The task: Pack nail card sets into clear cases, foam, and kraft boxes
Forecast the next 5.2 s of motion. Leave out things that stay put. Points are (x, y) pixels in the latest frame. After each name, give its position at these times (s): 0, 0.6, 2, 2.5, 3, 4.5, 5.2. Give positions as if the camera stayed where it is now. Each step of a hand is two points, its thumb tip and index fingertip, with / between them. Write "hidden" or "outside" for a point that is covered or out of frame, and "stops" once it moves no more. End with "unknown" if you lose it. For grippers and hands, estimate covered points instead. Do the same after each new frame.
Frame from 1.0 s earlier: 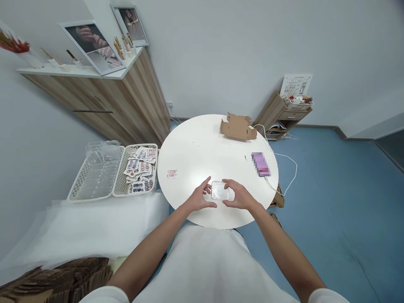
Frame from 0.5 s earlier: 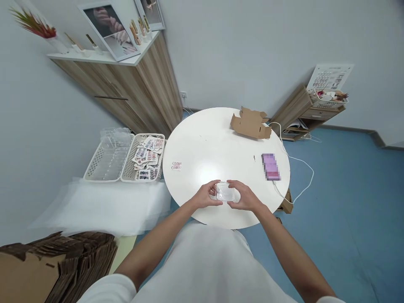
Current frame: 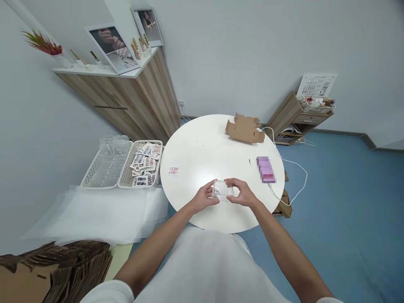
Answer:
left hand: (219, 202)/(217, 181) (214, 204)/(214, 190) (216, 204)/(216, 193) (217, 207)/(216, 194) (219, 204)/(217, 191) (169, 177)/(173, 168) (168, 177)/(172, 167)
right hand: (228, 199)/(225, 186) (230, 180)/(226, 183) (227, 201)/(228, 194) (229, 206)/(228, 197) (230, 202)/(229, 193) (179, 178)/(182, 166) (180, 177)/(180, 168)

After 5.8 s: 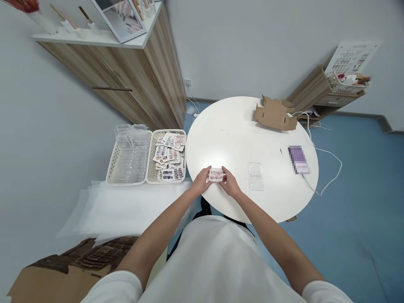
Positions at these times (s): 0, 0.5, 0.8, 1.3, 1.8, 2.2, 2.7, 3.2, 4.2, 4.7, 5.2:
clear plastic hinged case: (256, 177) (256, 177) (256, 177) (256, 175) (255, 179) (255, 181) (247, 186) (240, 197) (239, 191) (242, 191) (247, 188)
pink press-on nail card: (216, 175) (254, 184) (257, 182) (256, 182) (255, 186) (255, 188) (247, 195) (240, 198) (239, 192) (242, 192) (247, 189)
left hand: (212, 182)/(212, 166) (249, 193)/(250, 178) (253, 190)/(252, 177) (252, 192)/(247, 178) (252, 189)/(249, 184) (251, 191)/(246, 187) (240, 198)/(237, 192) (231, 198)/(230, 194) (233, 198)/(231, 191) (236, 198)/(235, 193) (244, 196)/(241, 191)
right hand: (220, 182)/(222, 167) (259, 194)/(259, 179) (261, 191)/(260, 177) (262, 190)/(262, 176) (263, 192)/(260, 180) (265, 191)/(261, 180) (257, 182)/(253, 175) (254, 195)/(249, 189) (248, 199)/(245, 192) (252, 198)/(249, 193) (256, 195)/(256, 188)

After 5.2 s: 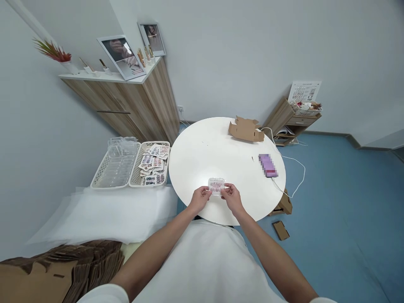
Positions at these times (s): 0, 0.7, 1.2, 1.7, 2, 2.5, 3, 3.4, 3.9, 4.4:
clear plastic hinged case: (216, 186) (216, 183) (198, 184) (182, 175) (181, 171) (180, 169) stops
pink press-on nail card: (216, 187) (216, 184) (198, 184) (182, 175) (181, 173) (180, 171) stops
left hand: (212, 192)/(211, 190) (211, 189)/(208, 185) (193, 190)/(191, 186) (181, 181)/(177, 175) (181, 178)/(177, 172) (181, 178)/(175, 171) (181, 178)/(175, 171) (179, 188)/(176, 182) (172, 204)/(170, 200) (144, 223)/(137, 217)
right hand: (222, 190)/(224, 186) (224, 186)/(223, 183) (205, 189)/(205, 181) (186, 180)/(189, 174) (184, 176)/(187, 170) (182, 175)/(185, 168) (183, 176)/(187, 168) (187, 184)/(190, 175) (182, 194)/(181, 191) (140, 217)/(140, 208)

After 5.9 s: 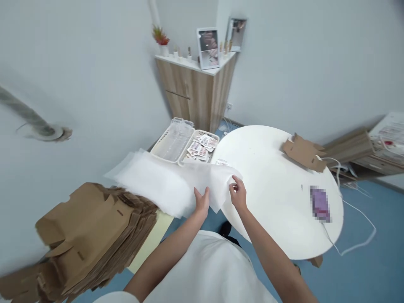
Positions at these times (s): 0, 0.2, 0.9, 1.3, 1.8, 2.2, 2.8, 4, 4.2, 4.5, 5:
clear plastic hinged case: (221, 162) (221, 162) (221, 162) (221, 162) (221, 162) (223, 165) (232, 167) (288, 208) stops
pink press-on nail card: (222, 166) (222, 166) (222, 166) (222, 166) (222, 166) (222, 166) (229, 169) hidden hidden (268, 208) (268, 208)
white foam sheet: (210, 183) (236, 188) (261, 191) (262, 189) (262, 189) (262, 189) (262, 189) (262, 189) (262, 189) (262, 195) (264, 199)
right hand: (232, 186)/(233, 177) (258, 200)/(259, 191) (272, 221)/(272, 209) (265, 215)/(267, 204) (256, 203)/(258, 193) (231, 175)/(231, 170) (233, 179)/(234, 171) (267, 226)/(265, 219) (268, 224)/(264, 223) (269, 228)/(265, 228) (277, 228)/(272, 229)

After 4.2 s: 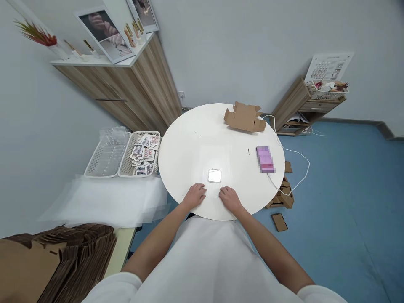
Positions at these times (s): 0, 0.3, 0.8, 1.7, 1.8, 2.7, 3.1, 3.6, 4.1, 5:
clear plastic hinged case: (215, 176) (215, 176) (215, 176) (212, 187) (212, 186) (215, 179) (214, 180) (214, 187) stops
left hand: (205, 198)/(207, 194) (203, 201)/(206, 198) (201, 194)/(204, 195) (206, 199)/(209, 187) (205, 201)/(207, 190) (203, 188)/(205, 177) (203, 186)/(205, 175) (204, 197)/(209, 187) (208, 201)/(211, 187) (205, 189)/(210, 183)
right hand: (222, 197)/(219, 198) (222, 200)/(220, 201) (226, 198)/(224, 200) (214, 199)/(217, 183) (213, 199)/(216, 181) (224, 184)/(223, 174) (219, 189)/(216, 181) (217, 198)/(216, 187) (222, 196)/(218, 195) (222, 191)/(219, 189)

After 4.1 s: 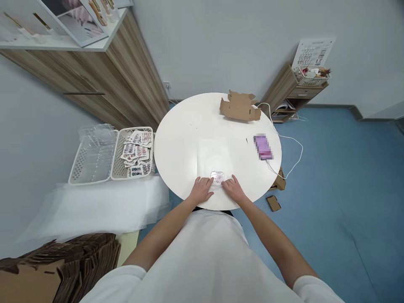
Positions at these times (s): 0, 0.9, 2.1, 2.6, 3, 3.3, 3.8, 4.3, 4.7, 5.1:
white foam sheet: (213, 164) (213, 162) (211, 164) (211, 164) (211, 165) (210, 165) (205, 165) (205, 165) (210, 164) (214, 162)
left hand: (213, 192)/(214, 179) (208, 181)/(212, 175) (211, 172)/(211, 169) (205, 171)/(207, 166) (208, 181)/(215, 175) (207, 180)/(215, 174) (207, 182)/(211, 174) (198, 174)/(188, 171) (205, 172)/(204, 174) (214, 174)/(216, 172)
right hand: (226, 186)/(222, 186) (225, 181)/(222, 180) (219, 167)/(219, 170) (219, 167)/(218, 165) (228, 175)/(236, 169) (222, 171)/(226, 168) (218, 171)/(215, 167) (216, 176)/(215, 168) stops

